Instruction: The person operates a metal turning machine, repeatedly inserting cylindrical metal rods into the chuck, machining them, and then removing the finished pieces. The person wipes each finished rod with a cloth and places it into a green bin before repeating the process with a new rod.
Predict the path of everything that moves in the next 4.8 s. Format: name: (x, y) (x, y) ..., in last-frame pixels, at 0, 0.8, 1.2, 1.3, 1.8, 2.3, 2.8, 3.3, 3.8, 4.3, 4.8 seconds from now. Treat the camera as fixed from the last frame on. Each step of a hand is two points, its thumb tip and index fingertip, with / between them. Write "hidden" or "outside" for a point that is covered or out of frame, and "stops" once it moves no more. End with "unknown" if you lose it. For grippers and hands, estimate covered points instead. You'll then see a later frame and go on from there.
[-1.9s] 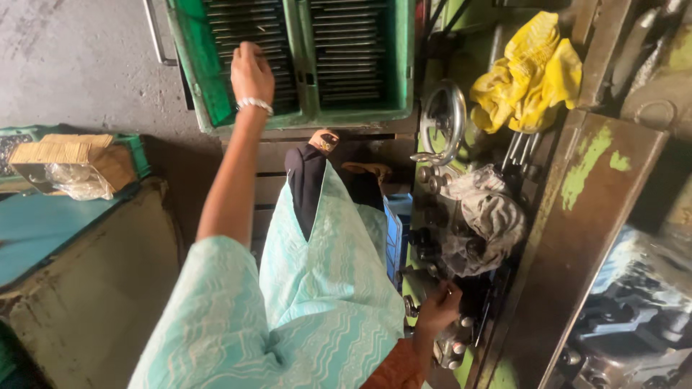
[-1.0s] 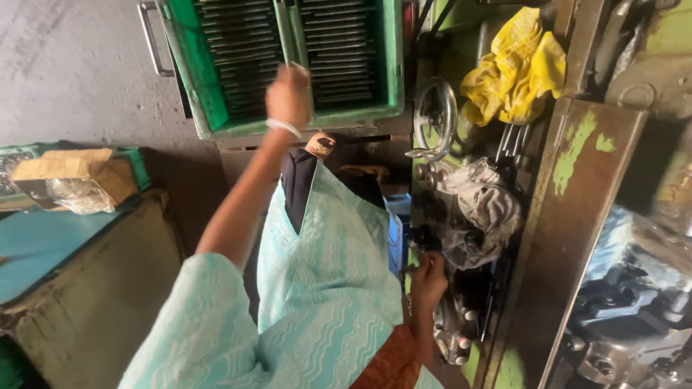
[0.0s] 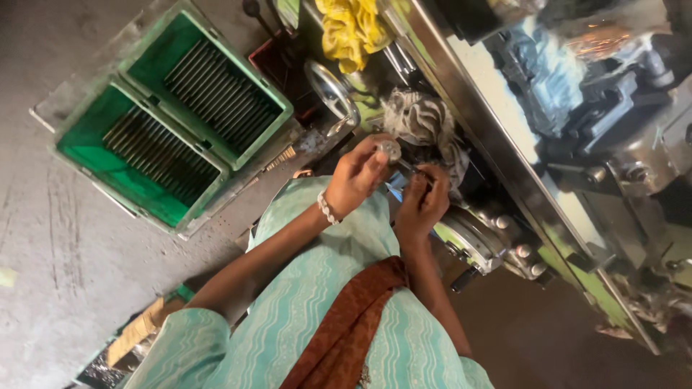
steel rod: (374, 158) (386, 174) (392, 183) (392, 184) (389, 187) (422, 148) (445, 147) (512, 143) (561, 147) (622, 133) (661, 125)
metal ring clamp (lathe dog): (388, 151) (400, 207) (422, 143) (423, 144) (419, 155) (430, 137) (459, 140) (515, 140) (564, 146) (623, 129) (672, 120)
small metal key wrench: (415, 171) (436, 166) (448, 164) (447, 167) (453, 169) (460, 170) (497, 189) (538, 183) (572, 178) (630, 164) (674, 163)
left hand: (385, 155)/(392, 139) (396, 227)/(404, 206) (407, 130)/(395, 167) (411, 131)/(396, 168) (412, 145)/(417, 154) (451, 159)/(420, 114) (475, 172)/(454, 170) (531, 156)/(508, 166) (580, 156)/(542, 170) (646, 145)/(608, 158) (686, 137)/(643, 151)
right hand: (420, 173)/(418, 169) (402, 202)/(398, 211) (452, 167)/(459, 168) (448, 167)/(458, 168) (451, 182)/(456, 177) (461, 168)/(464, 170) (508, 179)/(502, 188) (535, 178)/(519, 196) (592, 184)/(574, 186) (641, 169)/(623, 172) outside/(663, 170)

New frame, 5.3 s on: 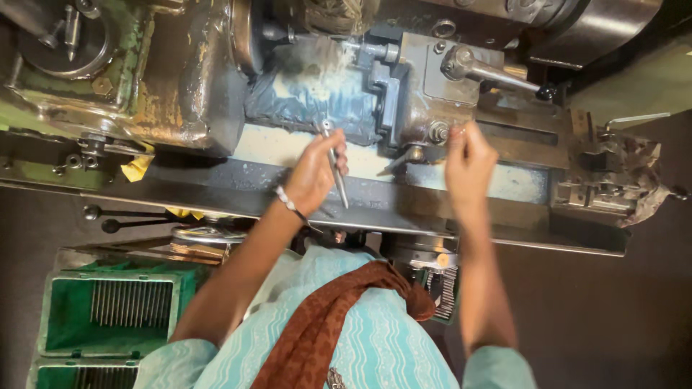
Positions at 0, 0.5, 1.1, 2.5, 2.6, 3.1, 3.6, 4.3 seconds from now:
steel rod: (335, 166) (317, 96) (315, 94) (319, 104) (326, 98) (327, 55) (318, 60) (319, 56)
metal ring clamp (lathe dog): (325, 129) (304, 67) (308, 61) (298, 79) (311, 69) (299, 64) (287, 59) (286, 65)
steel tailstock lever with black knob: (500, 76) (491, 87) (496, 71) (497, 73) (500, 71) (488, 74) (491, 75) (485, 80)
left hand: (338, 129)/(337, 138) (322, 69)/(318, 74) (320, 60)/(316, 68) (317, 83)/(315, 83) (323, 71)/(322, 73) (320, 26)/(319, 29) (310, 44)/(310, 40) (305, 43)/(309, 41)
right hand: (457, 129)/(457, 138) (524, 100)/(536, 95) (528, 86)/(529, 77) (527, 94)/(539, 93) (527, 94)/(539, 93) (516, 103)/(526, 102) (519, 98)/(531, 96) (508, 111)/(520, 113)

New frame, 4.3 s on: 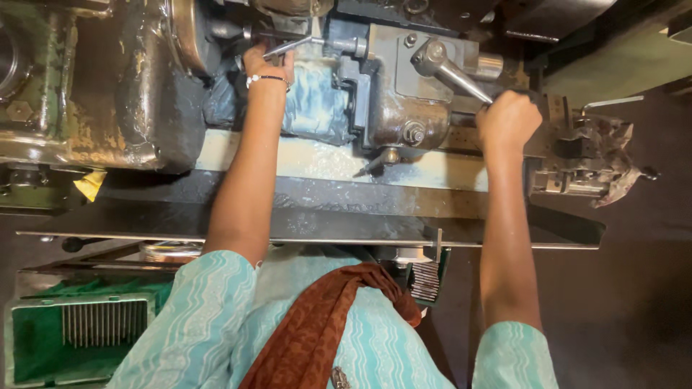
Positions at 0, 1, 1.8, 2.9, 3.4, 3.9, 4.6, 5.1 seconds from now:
steel rod: (279, 50) (290, 31) hidden hidden hidden hidden hidden hidden
steel rod: (270, 38) (265, 90) outside outside (73, 385) hidden hidden hidden
metal ring clamp (lathe dog): (242, 63) (251, 28) hidden hidden hidden hidden hidden hidden
metal ring clamp (lathe dog): (248, 32) (239, 45) (128, 340) outside (174, 354) (282, 363) (272, 366) (274, 368)
steel tailstock lever with black knob: (463, 81) (489, 99) stops
left hand: (261, 35)/(265, 32) (249, 37)/(253, 46) (182, 288)/(174, 300) (139, 353)/(147, 355) (148, 335)/(134, 329) (185, 301)/(182, 291) (184, 366)/(183, 364) (189, 365)/(188, 362)
right hand: (489, 109)/(502, 111) (412, 239)/(418, 238) (215, 277)/(206, 289) (177, 332)/(187, 348) (225, 317)/(231, 310) (323, 348)/(327, 346) (311, 349)/(312, 347) (310, 349)/(312, 345)

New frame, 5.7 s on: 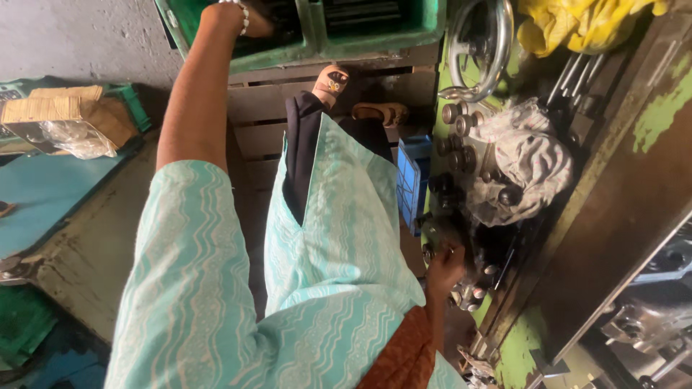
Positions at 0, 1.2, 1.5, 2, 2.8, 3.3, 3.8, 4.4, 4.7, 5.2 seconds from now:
steel rod: hidden outside (334, 73) (577, 253) (593, 319) (604, 365) outside (611, 376) (601, 363) outside
metal ring clamp (lathe dog): hidden (430, 231) (450, 212) (616, 260) (554, 330) (574, 345) outside outside (674, 364) outside
small metal key wrench: hidden hidden hidden hidden hidden hidden outside outside (649, 385) outside
left hand: (270, 39)/(262, 27) outside (357, 37)/(351, 45) (604, 275)/(605, 246) (541, 362)/(558, 328) outside/(603, 375) outside/(659, 388) outside/(644, 366) (684, 377)/(633, 346) outside
right hand: (445, 247)/(448, 244) (441, 243)/(442, 241) (460, 224)/(463, 222) (638, 304)/(635, 300) (547, 316)/(540, 317) (566, 315)/(551, 321) outside outside (634, 375)/outside outside

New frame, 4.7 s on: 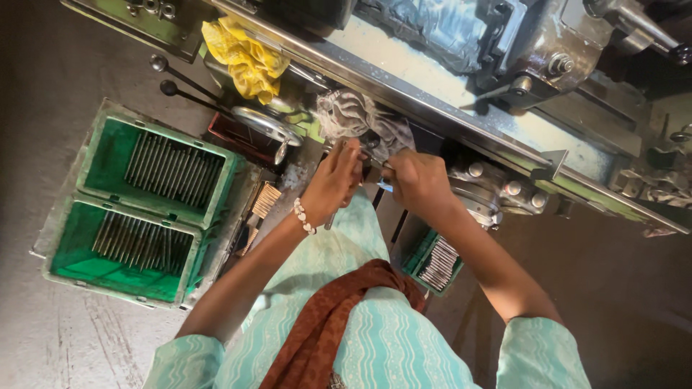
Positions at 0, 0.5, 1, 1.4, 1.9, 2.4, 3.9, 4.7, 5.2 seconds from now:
steel rod: (339, 186) (352, 143) (374, 127) (423, 100) (620, 188) hidden (488, 81) (449, 4) outside
metal ring clamp (lathe dog): (355, 145) (355, 129) (372, 118) (412, 94) (629, 187) hidden (489, 55) (430, 6) outside
small metal key wrench: (384, 163) (395, 153) (418, 156) (443, 125) hidden hidden hidden hidden hidden
steel tailstock lever with black knob: (647, 26) (647, 26) (647, 26) (647, 26) (647, 26) (647, 26) (647, 26) (621, 48) (616, 42)
left hand: (354, 144)/(362, 160) (385, 146)/(364, 133) (400, 142)/(381, 152) (438, 113)/(414, 129) (599, 146)/(572, 149) outside (490, 65)/(474, 84) outside outside
right hand: (383, 168)/(395, 160) (386, 153)/(398, 144) (415, 146)/(431, 155) (453, 131)/(441, 146) (586, 163)/(575, 165) (653, 135)/(641, 136) (553, 76)/(536, 90) (619, 96)/(630, 98) (627, 81)/(634, 77)

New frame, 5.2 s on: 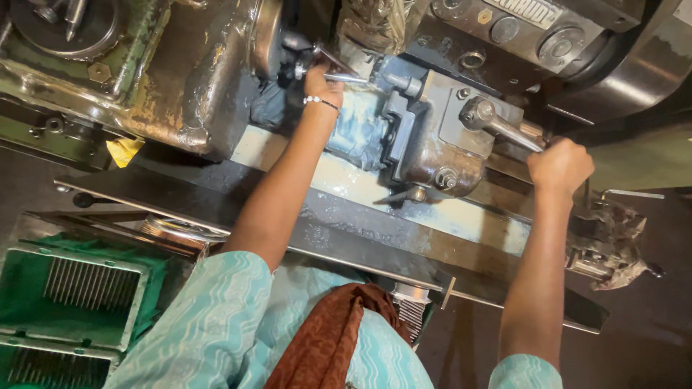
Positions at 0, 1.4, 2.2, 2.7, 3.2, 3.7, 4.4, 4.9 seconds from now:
steel rod: (337, 62) (341, 72) (301, 88) (172, 276) outside outside outside (134, 315)
steel rod: (335, 77) (349, 62) (350, 64) (350, 64) hidden hidden hidden hidden
metal ring clamp (lathe dog): (317, 50) (301, 75) (304, 62) (164, 283) outside outside outside outside
metal ring clamp (lathe dog): (299, 71) (317, 51) (320, 46) (320, 46) hidden hidden hidden hidden
small metal key wrench: hidden hidden hidden hidden (182, 338) (166, 349) (146, 362) (272, 369)
steel tailstock lever with black knob: (510, 132) (512, 131) (532, 145) (532, 145) (532, 145) hidden hidden hidden
left hand: (329, 54)/(323, 47) (325, 58)/(324, 54) (307, 82)/(309, 75) (216, 256)/(198, 246) (169, 344)/(163, 354) outside (136, 350)/(164, 360) (153, 310)/(150, 300)
right hand: (542, 156)/(550, 151) (542, 155)/(555, 156) (554, 335)/(556, 332) (396, 258)/(394, 244) (199, 336)/(185, 343) (183, 369)/(181, 378) (146, 366)/(147, 354) (267, 370)/(271, 366)

